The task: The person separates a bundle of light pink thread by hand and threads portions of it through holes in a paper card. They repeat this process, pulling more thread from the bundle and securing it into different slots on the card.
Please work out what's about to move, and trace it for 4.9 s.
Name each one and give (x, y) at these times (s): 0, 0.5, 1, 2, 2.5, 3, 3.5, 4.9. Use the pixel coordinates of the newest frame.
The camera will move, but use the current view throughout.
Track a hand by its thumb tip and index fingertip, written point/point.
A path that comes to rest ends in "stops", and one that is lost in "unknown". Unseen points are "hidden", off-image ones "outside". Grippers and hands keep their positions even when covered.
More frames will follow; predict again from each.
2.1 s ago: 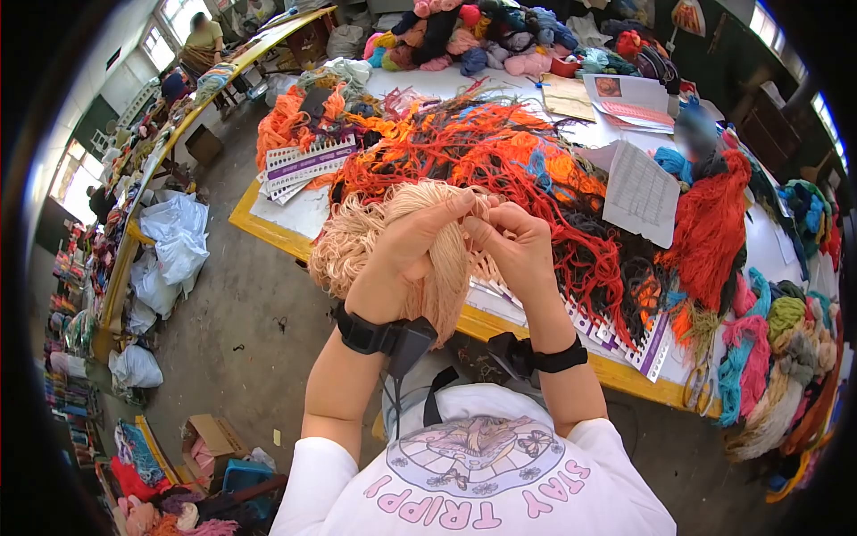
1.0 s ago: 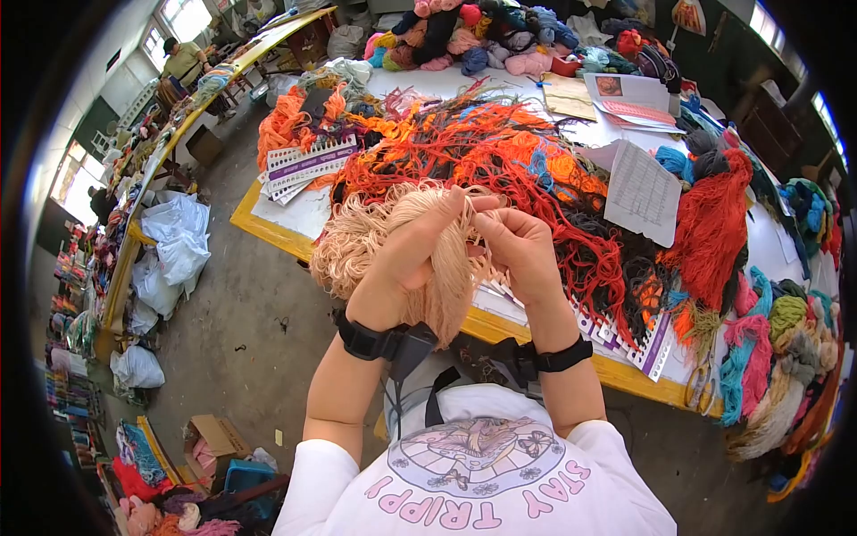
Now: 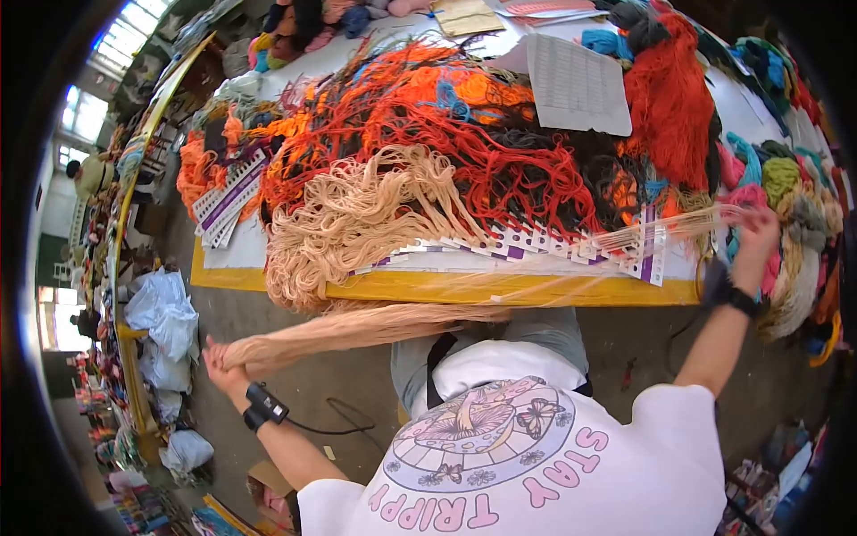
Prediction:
light pink thread bundle: (341, 330) (447, 251) (467, 250) (464, 244) (442, 232) (450, 243) (429, 237) (301, 318)
small bunch of light pink strands: (656, 233) (611, 228) (609, 228) (610, 227) (609, 226) (613, 231) (500, 231) (411, 257)
white and purple punched paper card: (516, 249) (516, 249) (521, 253) (521, 253) (507, 248) (515, 255) (505, 253) (462, 263)
left hand: (202, 343)/(206, 328) (510, 233)/(513, 235) (510, 236)/(505, 230) (505, 237)/(499, 244) (487, 222)/(492, 231) (501, 228)/(494, 234) (457, 219)/(457, 219) (288, 279)/(310, 269)
right hand: (763, 206)/(762, 211) (544, 213)/(522, 227) (529, 236)/(528, 232) (537, 231)/(529, 232) (534, 227)/(528, 227) (521, 220)/(518, 219) (511, 227)/(520, 236) (495, 242)/(497, 234)

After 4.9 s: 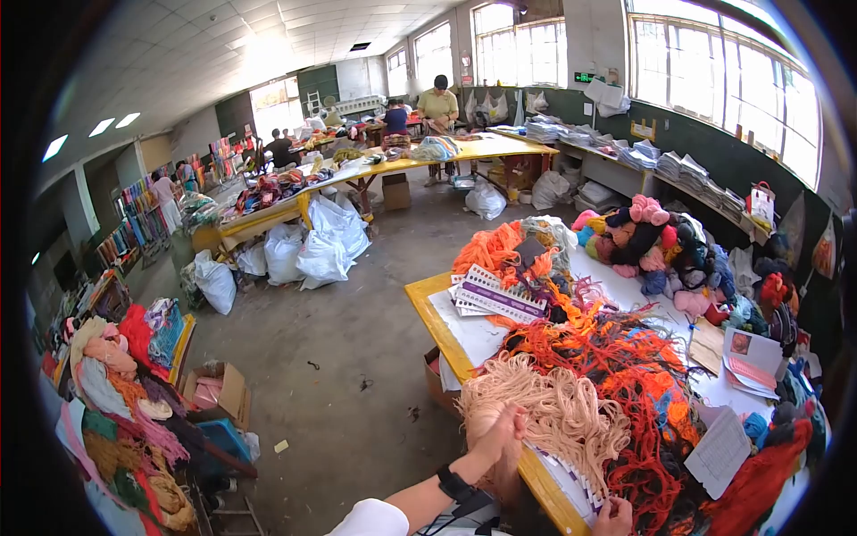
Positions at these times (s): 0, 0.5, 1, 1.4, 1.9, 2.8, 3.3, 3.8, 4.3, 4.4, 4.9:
light pink thread bundle: (487, 426) (507, 437) (511, 445) (515, 443) (521, 439) (618, 458) stops
small bunch of light pink strands: (576, 469) (583, 471) (594, 477) (594, 476) (597, 474) hidden hidden hidden hidden hidden hidden
white and purple punched paper card: (584, 496) (586, 500) (597, 505) (597, 502) (600, 494) (604, 503) stops
left hand: (515, 404)/(527, 414) (543, 435)/(542, 437) (544, 441)/(536, 440) (545, 436)/(541, 442) (551, 422)/(550, 431) (642, 457)/(647, 471) (638, 447)/(642, 467) (635, 445)/(642, 466) (640, 448)/(648, 469) stops
right hand: (610, 501)/(615, 498) (611, 502)/(614, 501) (612, 505)/(614, 505) (614, 504)/(615, 504) (613, 501)/(616, 502) (632, 475)/(627, 473) (653, 475)/(646, 473) (645, 476)/(638, 474) (636, 477)/(632, 475) stops

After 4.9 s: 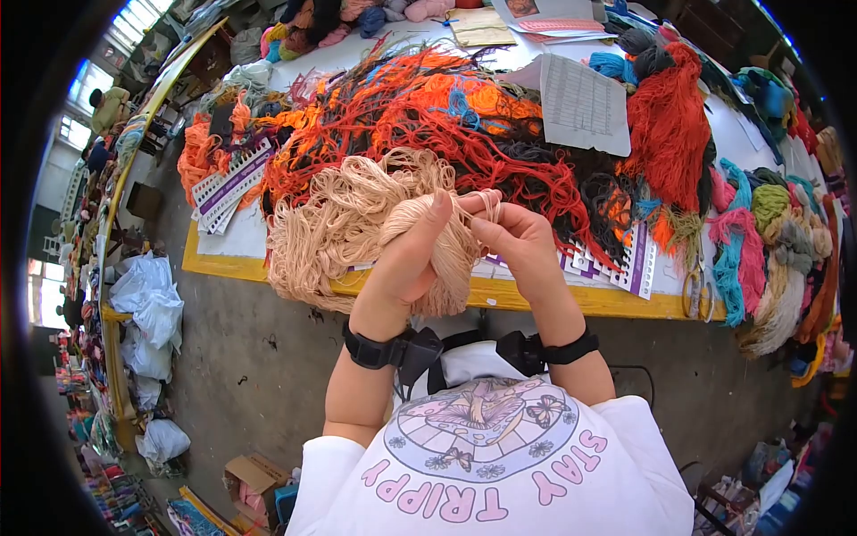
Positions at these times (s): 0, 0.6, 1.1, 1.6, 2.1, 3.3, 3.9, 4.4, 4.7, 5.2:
light pink thread bundle: (418, 222) (415, 224) (416, 226) (418, 227) (417, 224) (407, 228) (415, 234) (417, 257) (372, 327) (449, 254)
small bunch of light pink strands: (487, 206) (482, 213) (481, 216) (484, 215) (479, 216) (480, 227) (472, 228) (506, 231) (622, 314) (619, 294)
left hand: (437, 187)/(488, 195) (453, 205)/(479, 204) (442, 195)/(488, 202) (443, 195)/(484, 203) (452, 197)/(480, 202) (431, 193)/(475, 205) (441, 201)/(487, 206) (387, 216)/(404, 199) (210, 302)/(215, 288) (519, 248)/(523, 245)
right hand: (478, 223)/(470, 223) (475, 231)/(475, 221) (493, 223)/(485, 222) (488, 223)/(484, 219) (489, 223)/(487, 221) (492, 219)/(487, 219) (486, 221)/(485, 230) (552, 208)/(541, 207) (751, 285)/(750, 293) (561, 229)/(532, 240)

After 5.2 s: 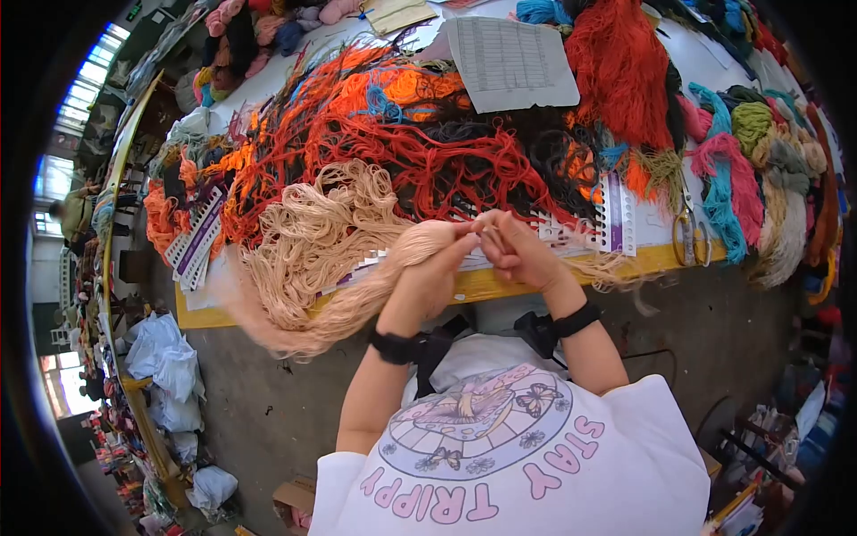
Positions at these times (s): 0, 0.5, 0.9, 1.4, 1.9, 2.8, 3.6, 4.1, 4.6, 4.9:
light pink thread bundle: (395, 265) (416, 253) (411, 245) (416, 249) (395, 241) (315, 247) (415, 249) (413, 245) (404, 258) (406, 253)
small bunch of light pink strands: (589, 267) (488, 223) (489, 225) (484, 229) (482, 227) (394, 213) (435, 215) (455, 214) (445, 222) (448, 222)
white and purple punched paper card: (471, 259) (479, 242) (476, 241) (480, 242) (468, 247) (460, 249) (477, 250) (466, 248) (459, 251) (456, 251)
left hand: (466, 241)/(473, 235) (472, 231)/(468, 228) (469, 228)/(473, 239) (465, 232)/(461, 233) (449, 223)/(450, 234) (310, 184)/(311, 176) (477, 233)/(455, 236) (453, 229)/(448, 225) (442, 239)/(443, 229) (447, 238)/(448, 233)
right hand: (507, 210)/(479, 228) (488, 227)/(491, 225) (490, 231)/(494, 229) (496, 225)/(488, 226) (496, 222)/(491, 226) (486, 221)/(482, 220) (482, 230)/(484, 214) (480, 230)/(479, 210) (473, 248)/(473, 233) (471, 245)/(472, 237)

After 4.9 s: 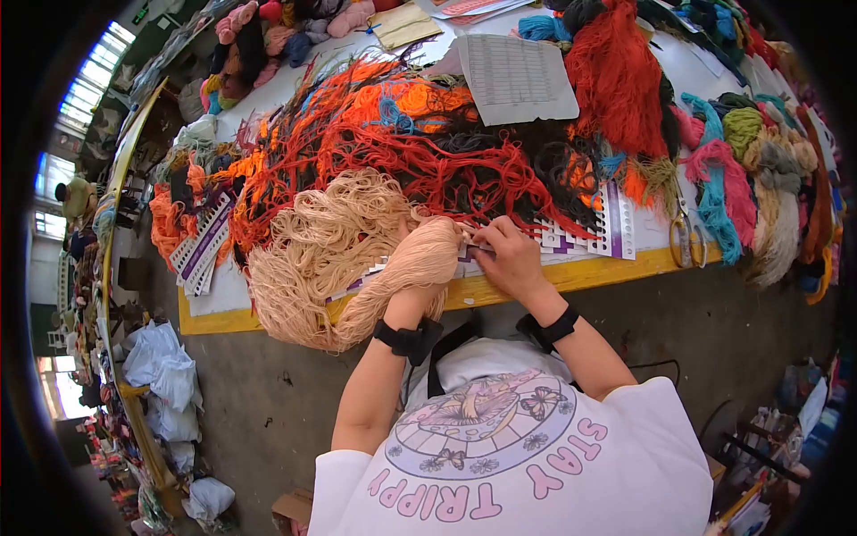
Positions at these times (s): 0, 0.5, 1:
light pink thread bundle: (418, 257) (415, 258) (257, 273)
small bunch of light pink strands: (458, 228) (455, 227) (383, 255)
white and purple punched paper card: (467, 255) (466, 253) (432, 274)
left hand: (458, 243)/(458, 238) (449, 246)/(450, 233) (198, 211)/(251, 184)
right hand: (481, 250)/(482, 242) (483, 246)/(485, 244) (421, 221)/(421, 214)

